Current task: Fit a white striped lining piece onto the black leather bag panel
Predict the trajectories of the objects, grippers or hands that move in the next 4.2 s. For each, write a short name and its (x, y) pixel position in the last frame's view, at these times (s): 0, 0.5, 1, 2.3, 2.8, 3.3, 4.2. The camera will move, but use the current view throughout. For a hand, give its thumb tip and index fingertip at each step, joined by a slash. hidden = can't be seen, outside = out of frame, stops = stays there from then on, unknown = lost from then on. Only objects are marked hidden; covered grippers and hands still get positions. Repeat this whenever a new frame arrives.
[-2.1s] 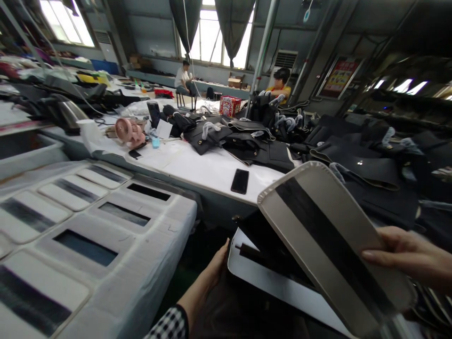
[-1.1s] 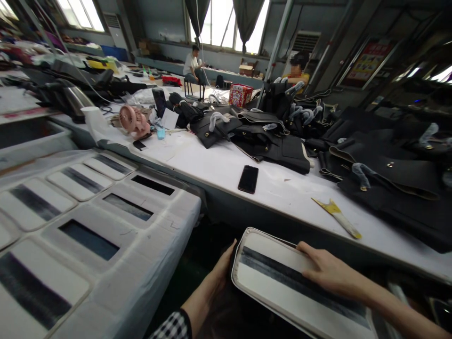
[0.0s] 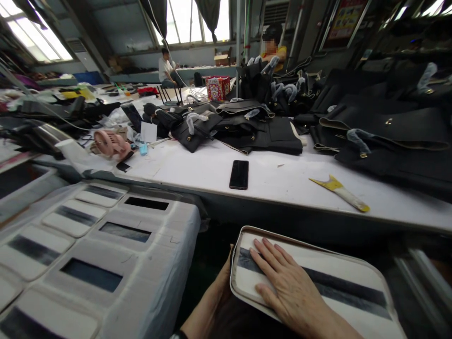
white lining piece with dark stripe: (311, 281) (311, 281) (314, 281) (319, 286) (318, 284) (317, 281) (314, 285)
black leather bag panel: (239, 317) (245, 319) (246, 317) (258, 321) (256, 317) (255, 316) (264, 321)
left hand: (237, 244)/(256, 251) (234, 246)/(248, 246) (244, 259)/(243, 251) (242, 254)/(236, 268) (245, 253)/(233, 256) (247, 250)/(233, 254) (246, 249)/(238, 226)
right hand: (262, 279)/(250, 251) (260, 273)/(252, 246) (259, 274)/(253, 247) (261, 276)/(254, 248) (261, 277)/(255, 248) (262, 276)/(256, 244) (305, 278)/(294, 255)

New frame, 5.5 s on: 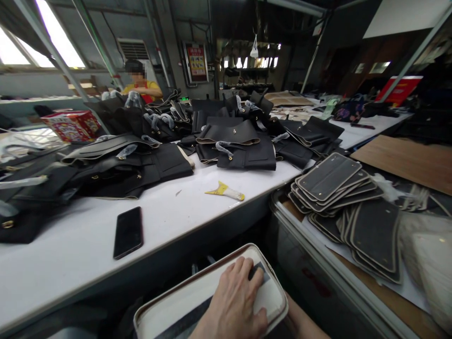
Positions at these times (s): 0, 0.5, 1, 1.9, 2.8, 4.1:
white lining piece with dark stripe: (212, 306) (209, 311) (209, 311) (212, 315) (227, 298) (207, 315)
black leather bag panel: hidden hidden hidden outside (276, 334) outside
left hand: (268, 315)/(266, 277) (267, 313)/(266, 283) (267, 316)/(269, 296) (251, 260)/(259, 256) (246, 251)/(259, 260) (185, 288)/(188, 271)

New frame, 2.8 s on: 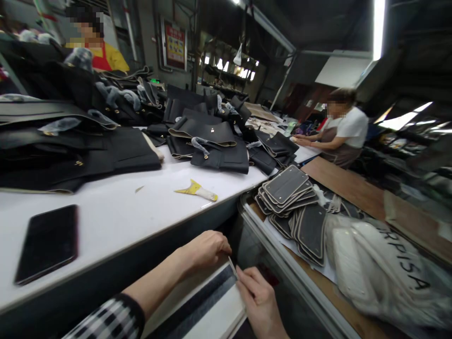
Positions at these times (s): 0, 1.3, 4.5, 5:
white lining piece with dark stripe: (196, 305) (172, 330) hidden (178, 332)
black leather bag panel: (244, 331) outside (157, 308) (135, 304)
left hand: (219, 253)/(231, 260) (146, 304)/(150, 283) unknown
right hand: (242, 281)/(232, 271) (228, 270)/(231, 263) (166, 271)/(173, 272) (169, 237)/(174, 263)

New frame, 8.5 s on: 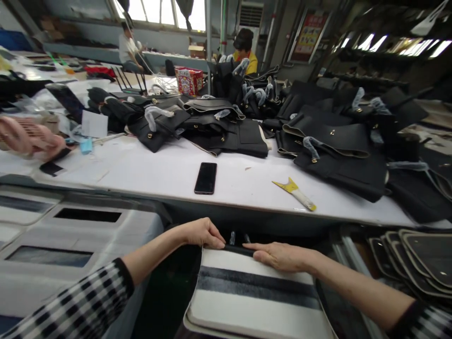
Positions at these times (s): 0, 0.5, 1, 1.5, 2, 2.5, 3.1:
black leather bag panel: (239, 250) (253, 250) (257, 255) (262, 259) (265, 257) (262, 253) (261, 255)
left hand: (225, 248)/(225, 246) (227, 246)/(222, 251) (261, 289)/(267, 290) outside (283, 331)/outside (284, 323)/(279, 336) (281, 322)/(280, 334)
right hand: (255, 253)/(245, 245) (281, 257)/(269, 249) (276, 263)/(267, 246) outside outside (321, 335)/(336, 324) outside

